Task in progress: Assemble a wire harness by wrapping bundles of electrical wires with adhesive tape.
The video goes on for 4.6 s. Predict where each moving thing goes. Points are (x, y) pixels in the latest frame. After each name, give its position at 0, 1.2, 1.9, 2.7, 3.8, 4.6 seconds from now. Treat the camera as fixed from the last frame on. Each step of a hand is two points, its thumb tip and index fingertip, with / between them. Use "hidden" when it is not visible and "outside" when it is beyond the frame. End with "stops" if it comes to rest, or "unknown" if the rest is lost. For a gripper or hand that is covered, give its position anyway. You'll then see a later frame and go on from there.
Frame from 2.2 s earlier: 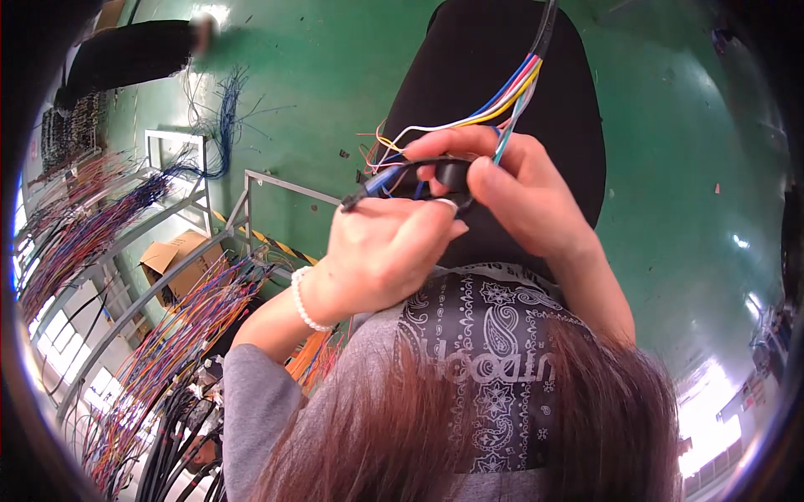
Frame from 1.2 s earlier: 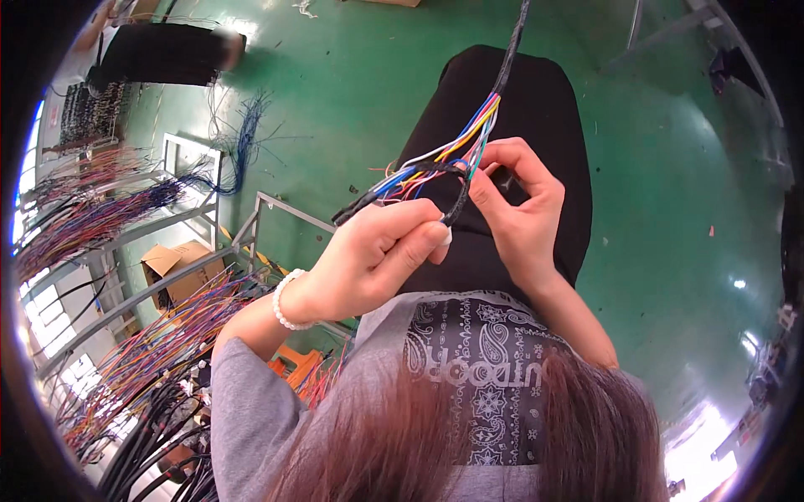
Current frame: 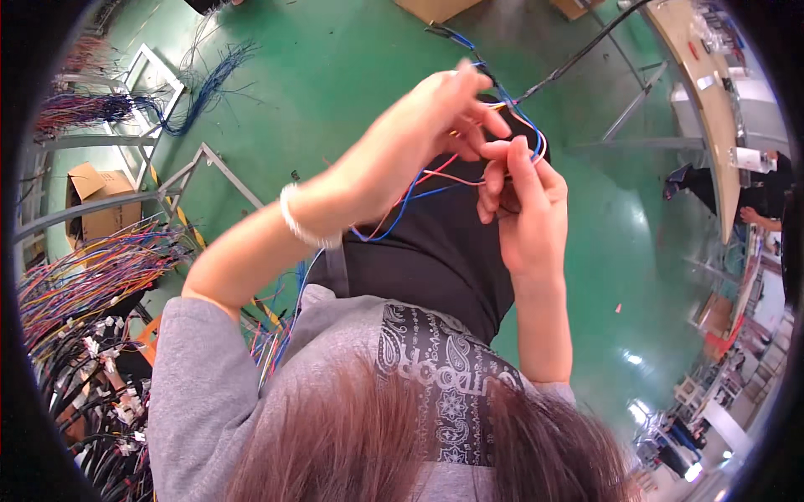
multicolored wire harness: (518, 113) (433, 55) outside hidden hidden hidden
black tape roll: (509, 195) (478, 101) hidden hidden hidden hidden
left hand: (475, 77)/(488, 93) outside outside unknown
right hand: (508, 142)/(477, 161) (438, 86)/(462, 46) outside unknown

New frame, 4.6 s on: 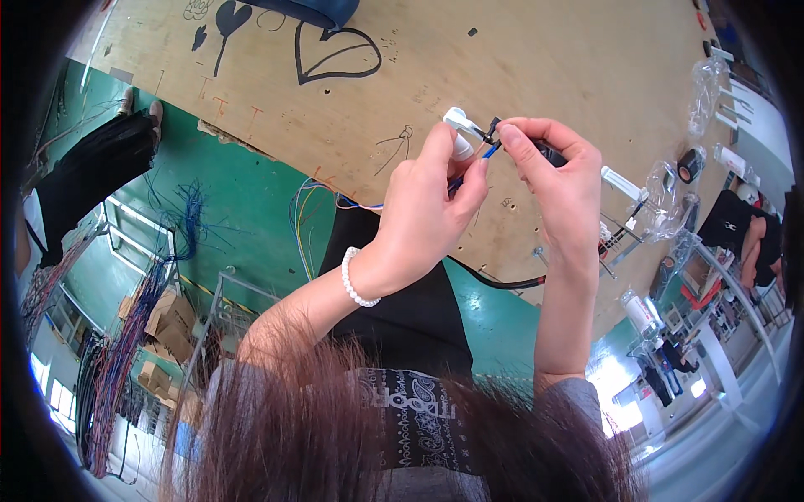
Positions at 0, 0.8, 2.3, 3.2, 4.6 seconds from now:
multicolored wire harness: (467, 173) (479, 155) (468, 164) (460, 173) (441, 197)
black tape roll: (550, 154) (567, 175) (487, 182) (479, 183) (447, 158)
left hand: (483, 169)/(460, 163) (468, 169)/(455, 168) (453, 172)/(443, 166) (448, 189)/(437, 179) (430, 207)/(430, 208)
right hand: (507, 130)/(506, 128) (524, 142)/(527, 137) (500, 193)/(498, 189) (494, 193)/(474, 159) (460, 181)/(480, 159)

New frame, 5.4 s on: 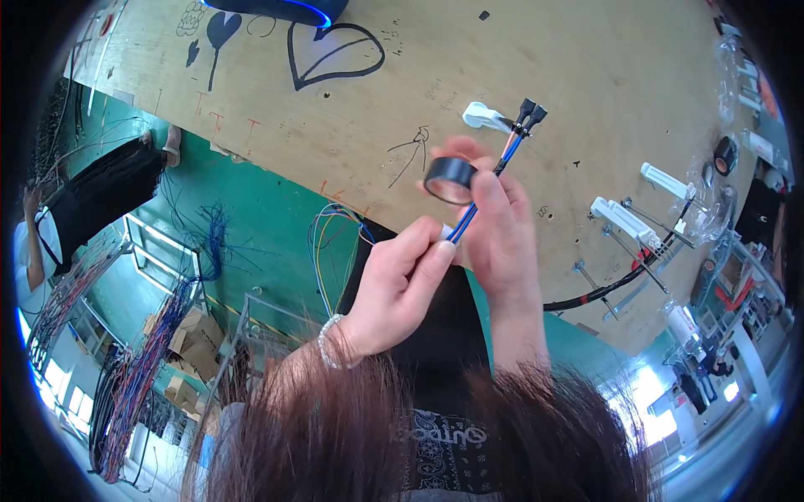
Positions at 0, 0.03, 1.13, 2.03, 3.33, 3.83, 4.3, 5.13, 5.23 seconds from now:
multicolored wire harness: (460, 226) (462, 227) (448, 257) (431, 265) (420, 300) (409, 307) (412, 323) (406, 333) (402, 338)
black tape roll: (450, 179) (473, 179) (451, 204) (451, 228) (408, 264) (397, 298) (408, 323) (422, 298) (427, 335)
left hand: (446, 251)/(440, 257) (448, 249)/(442, 257) (431, 285)/(434, 291) (418, 289)/(419, 293) (410, 318)/(409, 316) (406, 324)/(406, 324) (403, 333)/(401, 330) (396, 351)/(397, 350) (393, 354)/(394, 352)
right hand: (481, 174)/(474, 151) (489, 180)/(473, 155) (476, 200)/(454, 165) (482, 229)/(441, 211) (431, 274)/(439, 260) (406, 309)/(421, 287) (404, 335)/(420, 309) (433, 310)/(421, 282) (429, 338)/(428, 311)

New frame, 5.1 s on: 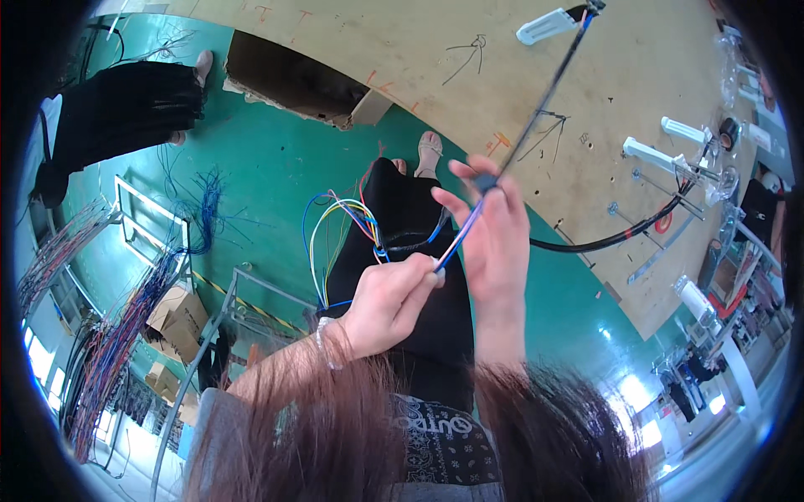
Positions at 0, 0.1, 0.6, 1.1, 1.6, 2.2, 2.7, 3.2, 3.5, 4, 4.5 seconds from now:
multicolored wire harness: (447, 255) (441, 262) (443, 266) (437, 269) (431, 276) (422, 291) (426, 306) (434, 320) (435, 318) (430, 322) (432, 330)
black tape roll: (484, 187) (490, 231) (481, 226) (469, 234) (462, 235) (447, 276) (461, 267) (447, 268) (452, 329) (447, 276) (433, 283)
left hand: (433, 279)/(435, 277) (428, 284)/(430, 280) (426, 289)/(425, 285) (420, 288)/(417, 287) (412, 295)/(412, 301) (410, 309)/(411, 316) (417, 325)/(419, 334) (426, 334)/(423, 346) (430, 334)/(419, 338) (422, 337)/(416, 351) (427, 345)/(416, 355)
right hand: (500, 196)/(479, 173) (499, 227)/(489, 205) (484, 242)/(468, 224) (474, 240)/(465, 213) (460, 238)/(445, 219) (445, 292)/(453, 258) (459, 277)/(449, 258) (464, 262)/(452, 237) (459, 338)/(460, 321) (466, 276)/(449, 260) (456, 280)/(446, 258)

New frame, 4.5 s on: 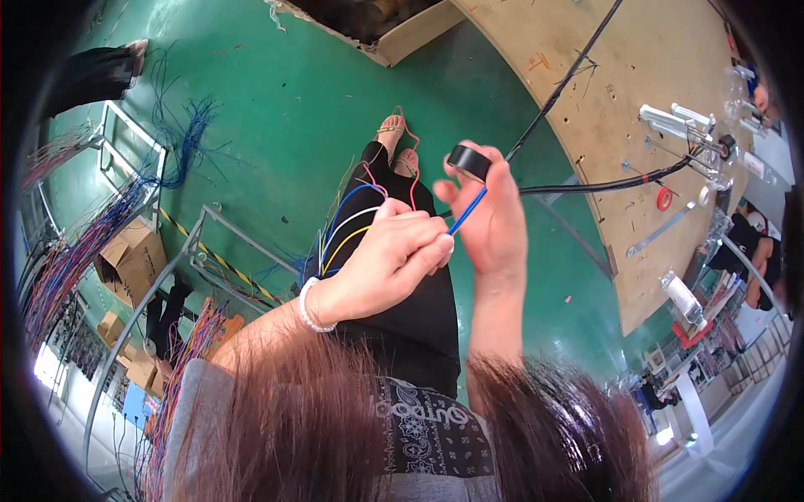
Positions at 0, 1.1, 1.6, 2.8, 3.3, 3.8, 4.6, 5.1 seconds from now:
multicolored wire harness: (456, 225) (438, 229) (430, 238) (402, 232) (400, 222) (417, 230) (412, 221) (412, 218)
black tape roll: (469, 163) (463, 201) (442, 193) (426, 234) (398, 186) (414, 196) (404, 191) (402, 193)
left hand: (448, 243)/(429, 259) (441, 261)/(433, 261) (434, 264)/(428, 266) (397, 259)/(394, 268) (390, 233)/(396, 228) (403, 242)/(398, 235) (403, 242)/(405, 243) (408, 273)/(410, 261)
right hand: (500, 157)/(486, 141) (466, 206)/(463, 199) (463, 194)/(446, 180) (448, 260)/(433, 231) (401, 263)/(412, 247) (408, 254)/(423, 223) (447, 226)/(448, 214) (444, 199)/(441, 181)

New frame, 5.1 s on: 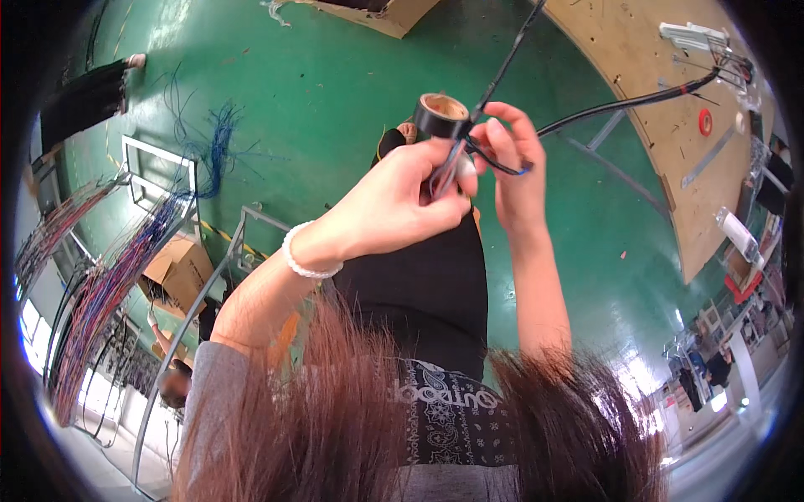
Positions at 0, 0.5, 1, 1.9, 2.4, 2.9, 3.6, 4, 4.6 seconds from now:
multicolored wire harness: (457, 148) (461, 145) (484, 148) (472, 159) (457, 138) (470, 142) (482, 151) (462, 152) (485, 150)
black tape roll: (441, 117) (452, 122) (483, 140) (457, 128) (447, 114) (443, 125) (467, 137) (488, 198) (461, 148)
left hand: (463, 206)/(464, 193) (456, 171)/(458, 181) (482, 199)/(474, 177) (463, 188)/(480, 168) (444, 162)/(465, 161) (467, 159)/(472, 156) (463, 155)/(480, 187) (455, 162)/(451, 182) (467, 199)/(474, 184)
right hand: (488, 126)/(481, 111) (520, 204)/(524, 123) (488, 153)/(511, 132) (523, 65)/(507, 76) (494, 44)/(487, 65) (485, 42)/(477, 54) (532, 144)/(488, 120) (465, 219)/(493, 218) (464, 185)/(485, 160)

